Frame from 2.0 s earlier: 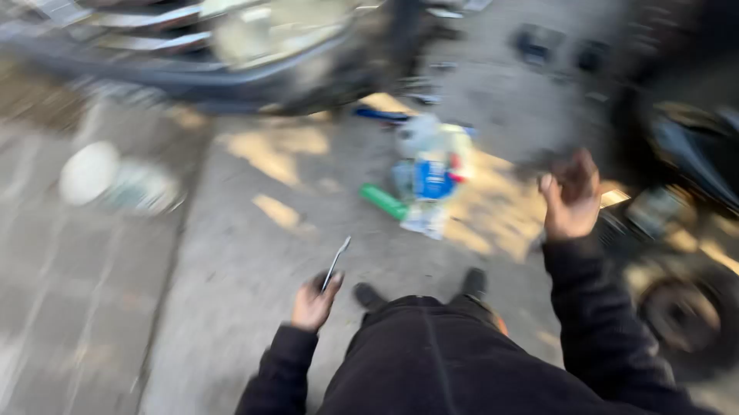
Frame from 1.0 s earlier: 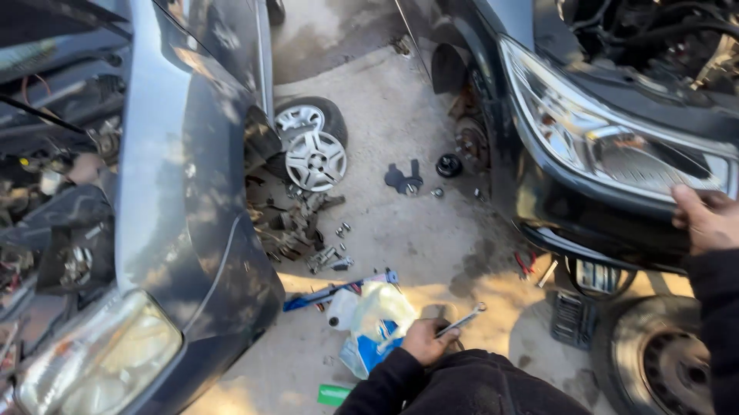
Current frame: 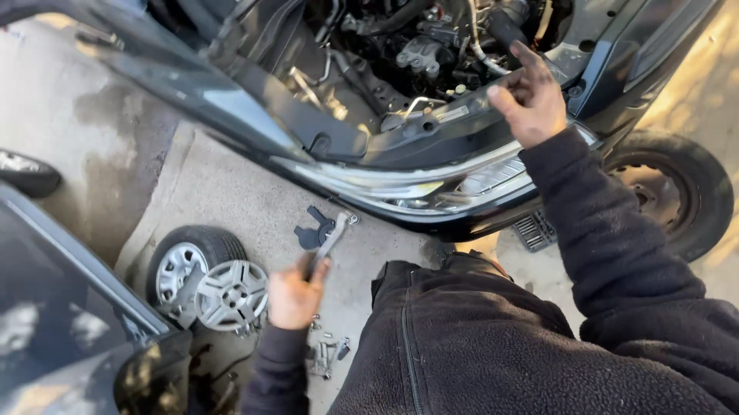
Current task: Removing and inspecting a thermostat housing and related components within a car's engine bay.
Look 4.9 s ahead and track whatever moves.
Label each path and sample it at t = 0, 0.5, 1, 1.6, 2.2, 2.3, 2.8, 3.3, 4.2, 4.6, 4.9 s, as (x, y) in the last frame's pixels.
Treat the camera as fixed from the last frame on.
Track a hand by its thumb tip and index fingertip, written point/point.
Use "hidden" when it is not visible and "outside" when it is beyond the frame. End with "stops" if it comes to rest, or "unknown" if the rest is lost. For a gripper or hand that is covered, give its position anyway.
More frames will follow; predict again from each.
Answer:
silver combination wrench: (329, 242) (370, 40) (404, 51) (401, 48) (399, 48) (400, 47) (400, 55) (399, 52) (400, 48) stops
left hand: (326, 261)/(317, 255) (356, 40)/(345, 34) (393, 49)/(394, 45) (388, 46)/(388, 40) (388, 46)/(388, 40) (389, 45)/(389, 39) (388, 54)/(388, 48) (390, 50)/(390, 43) (390, 46)/(391, 41) (394, 42)/(395, 36) (392, 44)/(390, 41)
right hand: (492, 92)/(518, 49) (483, 93)/(487, 81) (405, 132)/(446, 103) (404, 119)/(446, 97) (409, 132)/(449, 101) (409, 136)/(450, 102) (436, 121)/(465, 105) (469, 174)/(472, 161) (533, 131)/(564, 108) (484, 120)/(513, 87) (434, 108)/(448, 77)

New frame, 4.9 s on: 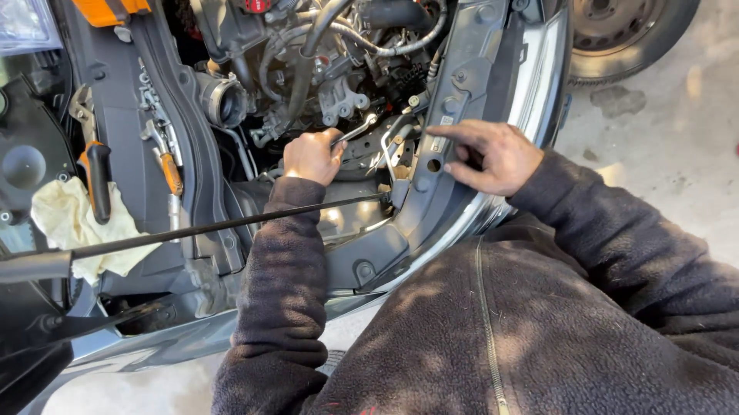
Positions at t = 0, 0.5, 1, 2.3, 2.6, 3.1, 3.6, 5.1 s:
silver combination wrench: (351, 134) (366, 141) (363, 143) (356, 137) (356, 124) (343, 93) (350, 86) hidden
left hand: (345, 142)/(339, 140) (360, 148)/(354, 144) (354, 151)/(349, 144) (348, 152)/(342, 138) (344, 140)/(340, 130) (341, 103)/(335, 97) (347, 86)/(349, 83) (345, 83)/(356, 76)
right hand: (452, 165)/(435, 129) outside outside (496, 234)/(489, 210) (593, 169)/(584, 155) (498, 123)/(497, 108) (354, 85)/(347, 65) (360, 67)/(360, 60)

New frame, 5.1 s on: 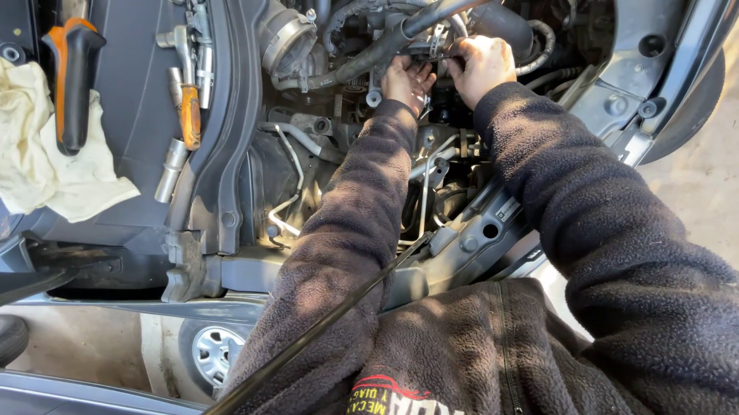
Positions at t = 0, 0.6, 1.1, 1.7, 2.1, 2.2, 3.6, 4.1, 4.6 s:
left hand: (402, 53)/(415, 50) (396, 57)/(414, 47) (397, 59)/(414, 50) (417, 59)/(398, 65) (410, 55)/(387, 61) (409, 56)/(387, 62) (398, 51)/(395, 58) (397, 50)/(385, 52) (367, 45)/(376, 50)
right hand: (448, 61)/(452, 54) (444, 60)/(451, 53) (432, 53)/(433, 49) (419, 54)/(435, 51) (412, 54)/(436, 61) (409, 55)/(433, 65) (396, 54)/(407, 45) (565, 197)/(567, 174) (598, 348)/(600, 337)

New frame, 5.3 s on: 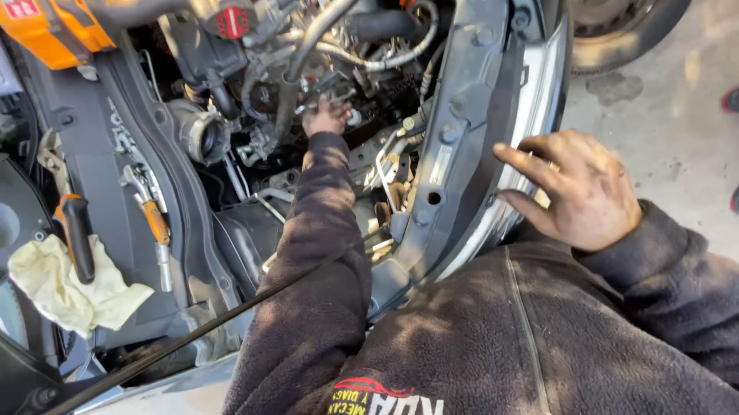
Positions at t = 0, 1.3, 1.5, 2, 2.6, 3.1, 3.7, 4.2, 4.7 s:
silver combination wrench: (322, 101) (342, 81) (341, 83) (318, 93) (312, 103) (309, 107) (317, 105) (342, 90) (315, 99)
left hand: (318, 92)/(322, 97) (356, 85)/(351, 80) (357, 84)/(348, 79) (331, 85)/(327, 86) (318, 91)/(322, 96) (312, 97)/(319, 100) (324, 94)/(329, 98) (346, 87)/(339, 87) (325, 88)/(329, 93)
right hand: (502, 194)/(500, 144) (476, 248)/(466, 214) (514, 182)/(526, 134) (482, 204)/(489, 140) (483, 203)/(494, 138) (477, 198)/(489, 149) (484, 200)/(491, 148) (502, 212)/(503, 169) unknown

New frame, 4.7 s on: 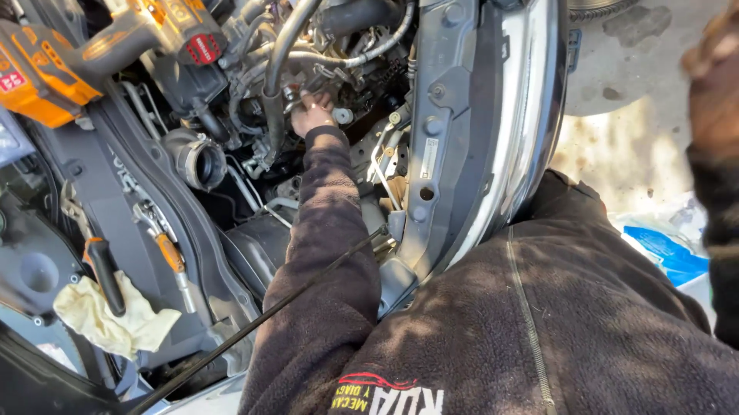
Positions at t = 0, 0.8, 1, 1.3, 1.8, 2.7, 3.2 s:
silver combination wrench: (298, 103) (323, 95) (302, 91) (300, 102) (291, 106) (303, 107) (298, 101)
left hand: (305, 91)/(311, 94) (327, 89)/(322, 89) (315, 88)/(312, 93) (311, 94)/(311, 95) (293, 99)/(299, 101) (310, 97)/(315, 102) (304, 93)/(308, 97)

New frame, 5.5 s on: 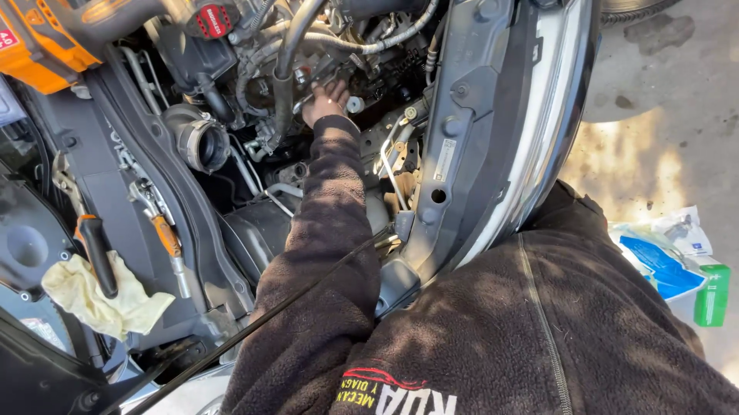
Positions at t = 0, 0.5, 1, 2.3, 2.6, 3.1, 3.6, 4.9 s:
silver combination wrench: (309, 97) (313, 96) (311, 101) (304, 174) stops
left hand: (316, 78)/(325, 83) (321, 82)/(326, 85) (317, 83)/(324, 87) (302, 169)/(313, 166) stops

